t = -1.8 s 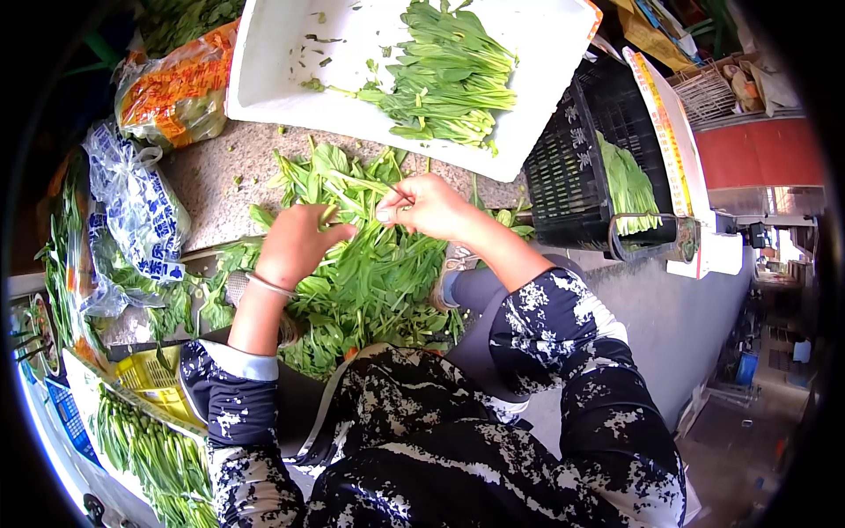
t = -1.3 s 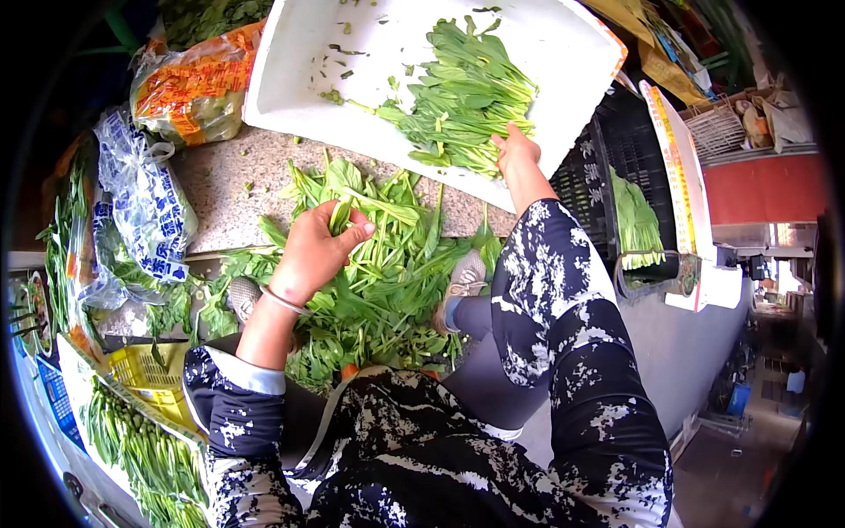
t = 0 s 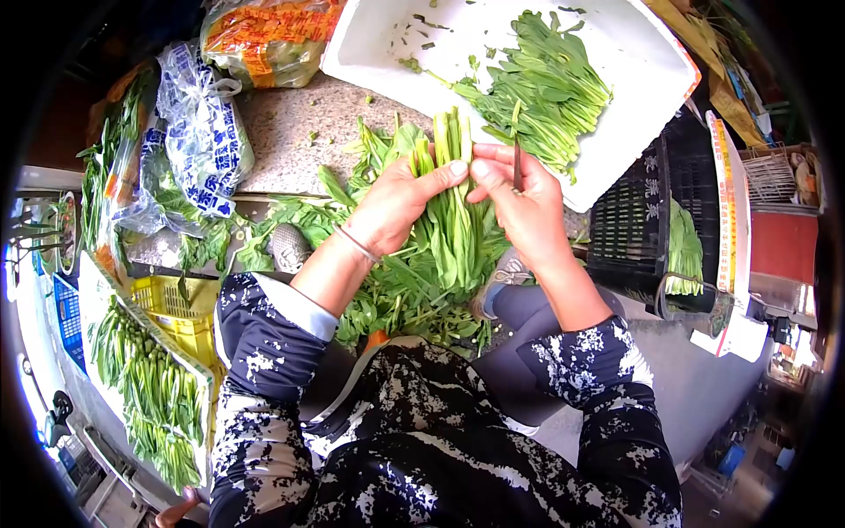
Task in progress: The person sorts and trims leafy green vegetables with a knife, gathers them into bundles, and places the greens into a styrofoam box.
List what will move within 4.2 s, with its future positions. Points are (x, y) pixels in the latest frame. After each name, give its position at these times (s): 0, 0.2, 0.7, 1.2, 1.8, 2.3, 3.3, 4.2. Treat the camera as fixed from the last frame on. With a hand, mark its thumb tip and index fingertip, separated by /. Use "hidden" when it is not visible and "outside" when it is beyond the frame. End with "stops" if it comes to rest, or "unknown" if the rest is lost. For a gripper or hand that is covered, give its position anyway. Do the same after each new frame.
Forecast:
small knife with orange handle: (518, 166) (514, 196) hidden hidden (525, 175) (511, 213) (527, 182) (519, 179)
thick bundle of leafy green stalks: (449, 198) (437, 194) (443, 198) (459, 194) (458, 184) (450, 167) (454, 190) (408, 186)
left hand: (465, 164)/(472, 154) (465, 172)/(466, 158) (470, 198)/(466, 182) (463, 217)/(462, 194) (466, 210)/(461, 191) (449, 183)/(443, 162) (480, 211)/(467, 194) (439, 181)/(419, 173)
right hand: (476, 166)/(478, 151) (510, 154)/(489, 151) (493, 184)/(488, 154) (500, 205)/(486, 164) (508, 172)/(508, 147) (495, 177)/(483, 158) (486, 182)/(486, 169) (486, 191)/(485, 179)

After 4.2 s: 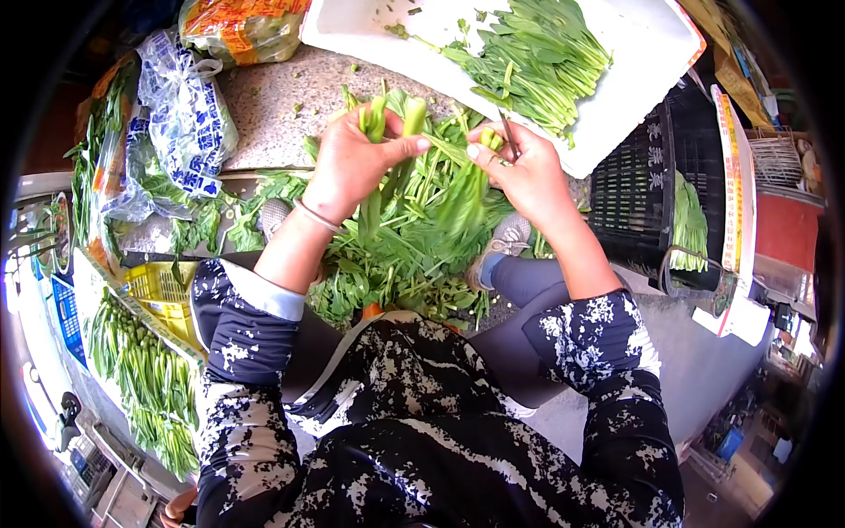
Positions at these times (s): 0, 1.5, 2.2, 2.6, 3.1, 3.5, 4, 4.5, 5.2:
small knife with orange handle: (508, 137) hidden (612, 89) (532, 144) hidden hidden hidden (517, 130) (488, 140)
thick bundle of leafy green stalks: (385, 148) (413, 135) (414, 137) (453, 160) (430, 163) (427, 169) (420, 159) (439, 147) (410, 161)
left hand: (420, 141)/(397, 133) (445, 145)/(433, 142) (430, 143)/(421, 135) (471, 164)/(470, 141) (476, 148)/(479, 145) (473, 153)/(473, 149) (461, 154)/(457, 154) (460, 160)/(451, 138) (458, 151)/(457, 143)
right hand: (471, 150)/(471, 137) (566, 102)/(571, 106) (581, 98)/(583, 100) (516, 152)/(520, 146) (494, 131)/(469, 120) (502, 121)/(488, 112) (572, 124)/(570, 114) (482, 151)/(485, 140) (489, 132)/(465, 128)

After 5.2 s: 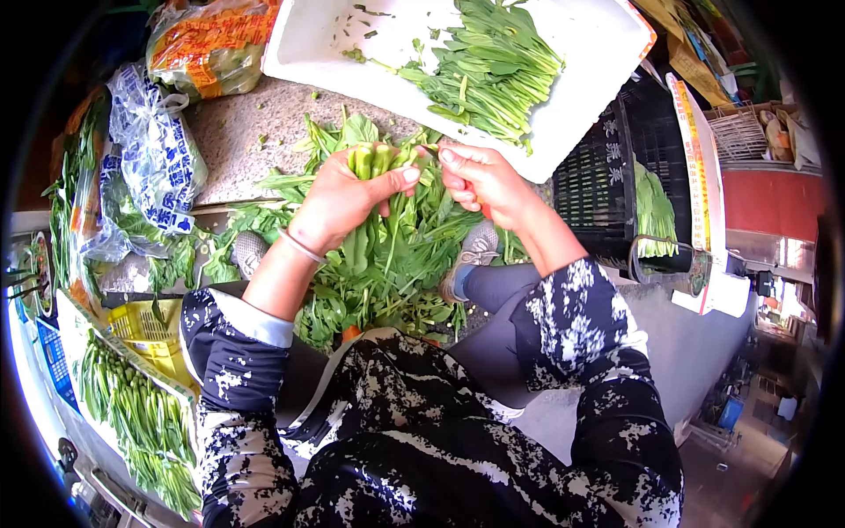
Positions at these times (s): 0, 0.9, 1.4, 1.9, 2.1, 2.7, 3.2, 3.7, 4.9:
small knife with orange handle: (445, 158) (587, 84) (468, 141) (461, 190) (473, 203) (517, 148) (535, 124) hidden hidden
thick bundle of leafy green stalks: (372, 187) (374, 162) (400, 178) (372, 214) (369, 214) (354, 200) (352, 201) (348, 198) (358, 205)
left hand: (416, 174)/(415, 166) (397, 171)/(393, 162) (423, 203)/(399, 170) (410, 174)/(410, 167) (406, 179)/(409, 166) (381, 154)/(381, 148) (386, 160)/(379, 154) (388, 166)/(380, 159) (394, 173)/(392, 161)
right hand: (445, 151)/(423, 149) (560, 75)/(558, 81) (428, 161)/(436, 172) (424, 154)/(405, 149) (430, 155)/(410, 150) (509, 133)/(516, 130) (508, 128)/(512, 133) (496, 129)/(505, 129) (411, 153)/(394, 140)

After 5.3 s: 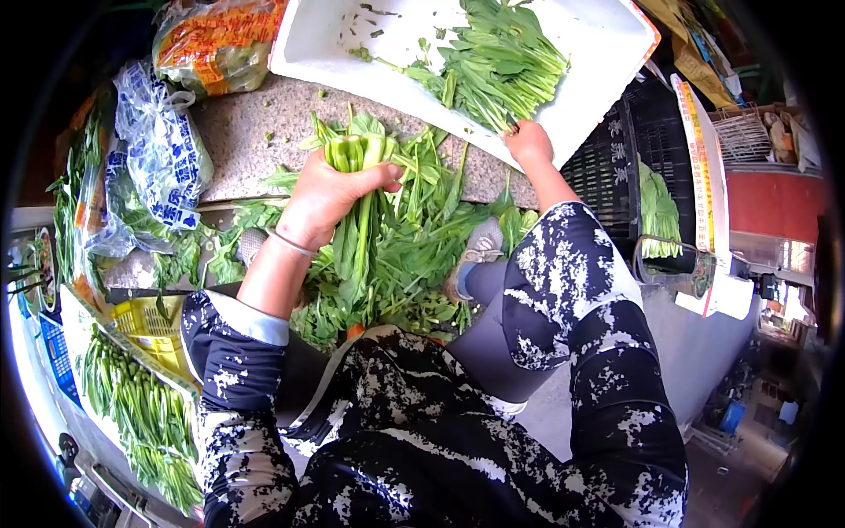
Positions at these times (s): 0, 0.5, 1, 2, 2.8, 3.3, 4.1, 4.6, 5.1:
small knife with orange handle: hidden (433, 144) hidden hidden (576, 83) (488, 129) (449, 147) (461, 142) (471, 139)
thick bundle of leafy green stalks: (358, 201) (382, 172) (367, 192) (366, 198) (355, 190) (406, 194) (380, 207) (380, 208) (386, 212)
few leafy green stalks: hidden hidden hidden hidden (502, 58) (417, 155) (415, 140) (421, 147) (433, 162)
left hand: (393, 170)/(390, 160) (393, 168)/(382, 148) (399, 168)/(395, 145) (398, 166)/(390, 157) (388, 168)/(376, 158) (420, 215)/(418, 180) (421, 204)/(405, 157) (411, 208)/(407, 164) (418, 218)/(416, 168)
right hand: (502, 133)/(513, 132) (409, 153)/(406, 145) (417, 144)/(393, 139) (519, 130)/(522, 125) (542, 87)/(548, 84) (442, 148)/(442, 134) (431, 154)/(430, 114) (451, 140)/(438, 118) (437, 156)/(435, 146)

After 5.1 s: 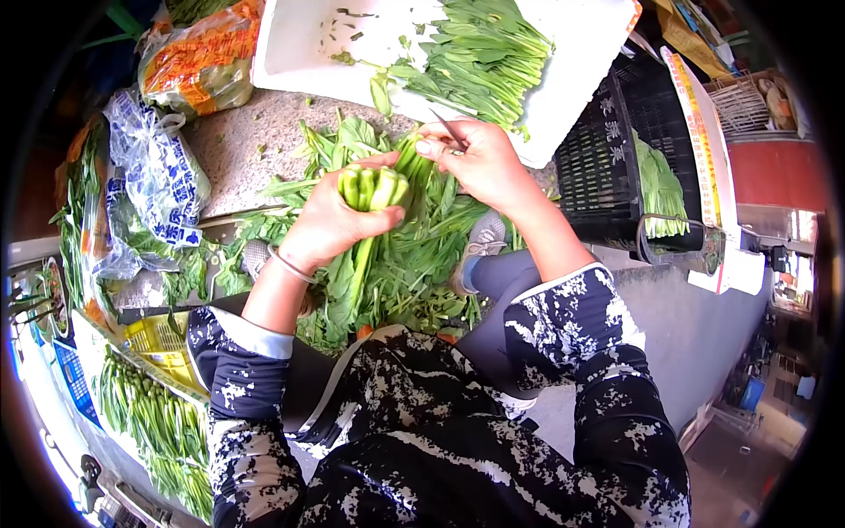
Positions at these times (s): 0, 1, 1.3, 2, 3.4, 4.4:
small knife with orange handle: (450, 131) (519, 73) (531, 64) (449, 132) hidden hidden
thick bundle of leafy green stalks: (371, 214) (365, 208) (356, 200) (365, 178) (121, 501) (182, 485)
left hand: (402, 216)/(398, 166) (379, 178)/(385, 152) (361, 164)/(380, 142) (403, 194)/(383, 155) (128, 493)/(108, 503) (171, 456)/(149, 467)
right hand: (416, 152)/(415, 142) (512, 105)/(516, 101) (505, 74)/(508, 73) (405, 161)/(402, 155) (397, 102)/(392, 102) (423, 120)/(437, 130)

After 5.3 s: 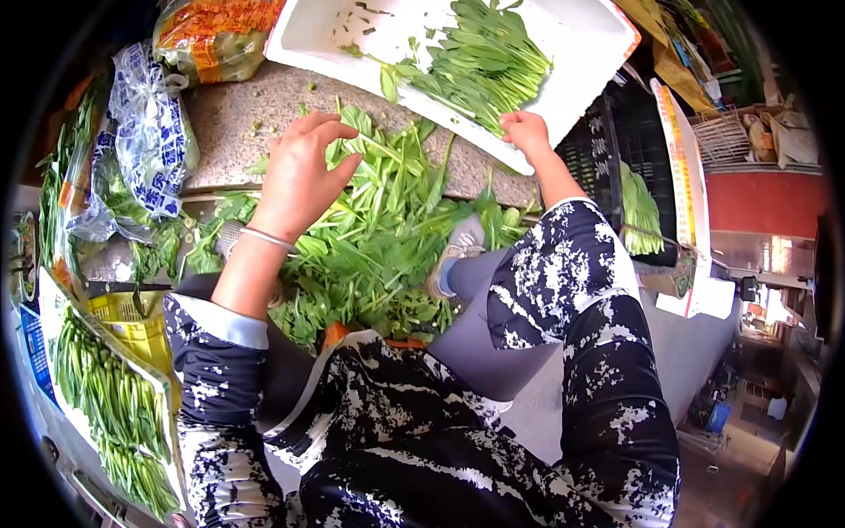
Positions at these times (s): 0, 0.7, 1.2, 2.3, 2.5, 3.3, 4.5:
small knife with orange handle: hidden (498, 68) hidden (427, 98) (403, 108) hidden (527, 105)
small bunch of leafy green stalks: hidden hidden (477, 103) (384, 115) (382, 119) (398, 129) (346, 118)
left hand: (349, 155)/(345, 134) (370, 105)/(362, 79) (348, 111)/(339, 92) (397, 123)/(398, 111) (394, 125)/(397, 110) (402, 137)/(409, 125) (372, 125)/(366, 123)
right hand: (502, 117)/(500, 119) (479, 74)/(474, 81) (503, 113)/(507, 116) (440, 88)/(418, 102) (413, 120)/(413, 90) (433, 118)/(415, 114) (502, 111)/(504, 112)

